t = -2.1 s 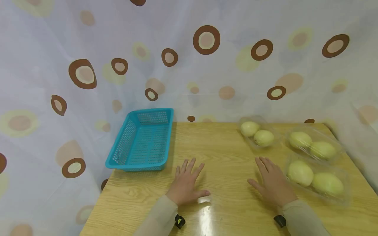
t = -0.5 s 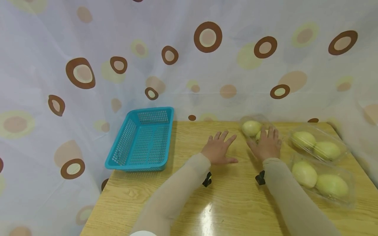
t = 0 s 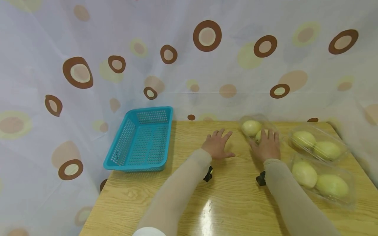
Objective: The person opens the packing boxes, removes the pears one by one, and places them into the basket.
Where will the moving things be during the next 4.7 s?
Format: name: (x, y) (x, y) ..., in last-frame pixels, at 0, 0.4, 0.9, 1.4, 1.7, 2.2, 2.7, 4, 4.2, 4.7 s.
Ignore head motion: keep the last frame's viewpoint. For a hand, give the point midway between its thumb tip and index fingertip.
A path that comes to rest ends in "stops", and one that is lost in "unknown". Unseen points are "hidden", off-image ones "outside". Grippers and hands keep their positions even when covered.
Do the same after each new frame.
small clear plastic clamshell box: (259, 133) (258, 133) (247, 135) (238, 136) (234, 138) (231, 139) (226, 141) (215, 153) stops
pale yellow pear: (251, 128) (249, 129) (239, 132) (231, 136) (226, 137) (223, 139) (217, 141) (205, 155) stops
pale yellow pear: (265, 136) (263, 137) (254, 139) (245, 140) (241, 141) (239, 142) (234, 143) (223, 153) stops
left hand: (237, 142) (239, 141) (238, 141) (234, 141) (232, 141) (228, 142) (223, 146) (213, 157) stops
right hand: (258, 134) (258, 136) (250, 139) (242, 142) (239, 144) (236, 144) (234, 147) (225, 157) stops

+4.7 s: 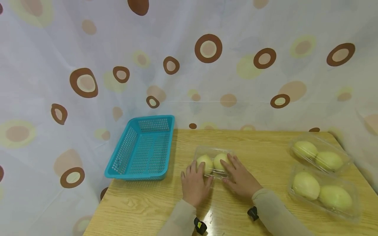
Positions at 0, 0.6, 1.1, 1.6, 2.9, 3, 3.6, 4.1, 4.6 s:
left hand: (212, 167) (199, 168) (219, 179) (224, 176) stops
right hand: (225, 168) (232, 168) (234, 176) stops

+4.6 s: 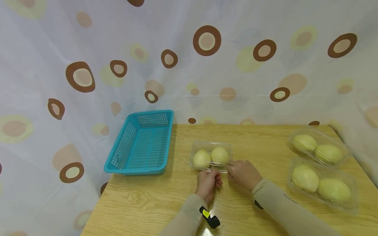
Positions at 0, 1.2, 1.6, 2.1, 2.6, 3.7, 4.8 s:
right hand: (233, 169) (233, 168) (233, 168) (234, 164) (234, 159) (233, 151) (236, 137)

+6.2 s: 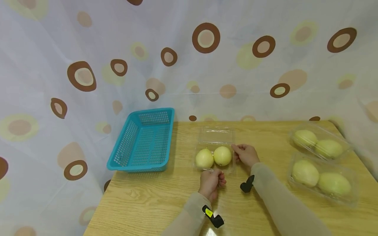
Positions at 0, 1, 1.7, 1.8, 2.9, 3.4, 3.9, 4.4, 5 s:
left hand: (227, 171) (227, 170) (227, 171) (227, 171) (213, 152) (211, 155) (213, 157) (212, 156) (213, 153)
right hand: (235, 146) (235, 158) stops

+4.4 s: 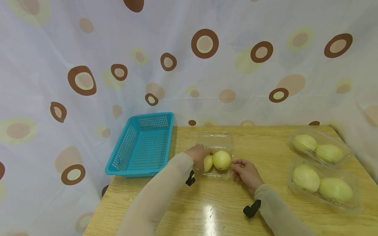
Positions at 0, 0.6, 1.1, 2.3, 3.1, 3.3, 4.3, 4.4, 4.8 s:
pale yellow pear: (206, 162) (205, 158) (205, 157) (182, 145) (153, 137) (148, 138) (144, 153) stops
left hand: (212, 160) (212, 157) (211, 154) (191, 142) (161, 132) (155, 133) (149, 148) (148, 147) (144, 139)

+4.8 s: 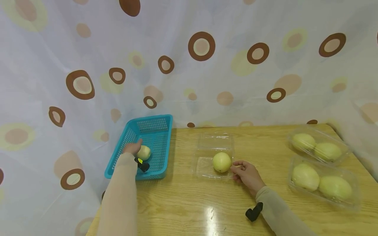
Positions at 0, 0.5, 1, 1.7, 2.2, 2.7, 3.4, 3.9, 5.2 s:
pale yellow pear: (222, 162) (222, 162) (222, 162) (222, 162) (222, 162) (222, 162) (222, 162) (223, 163) (210, 151)
left hand: (143, 142) (150, 133) (186, 129) (218, 149) (222, 153) (225, 157) (225, 156) (226, 157) (215, 147)

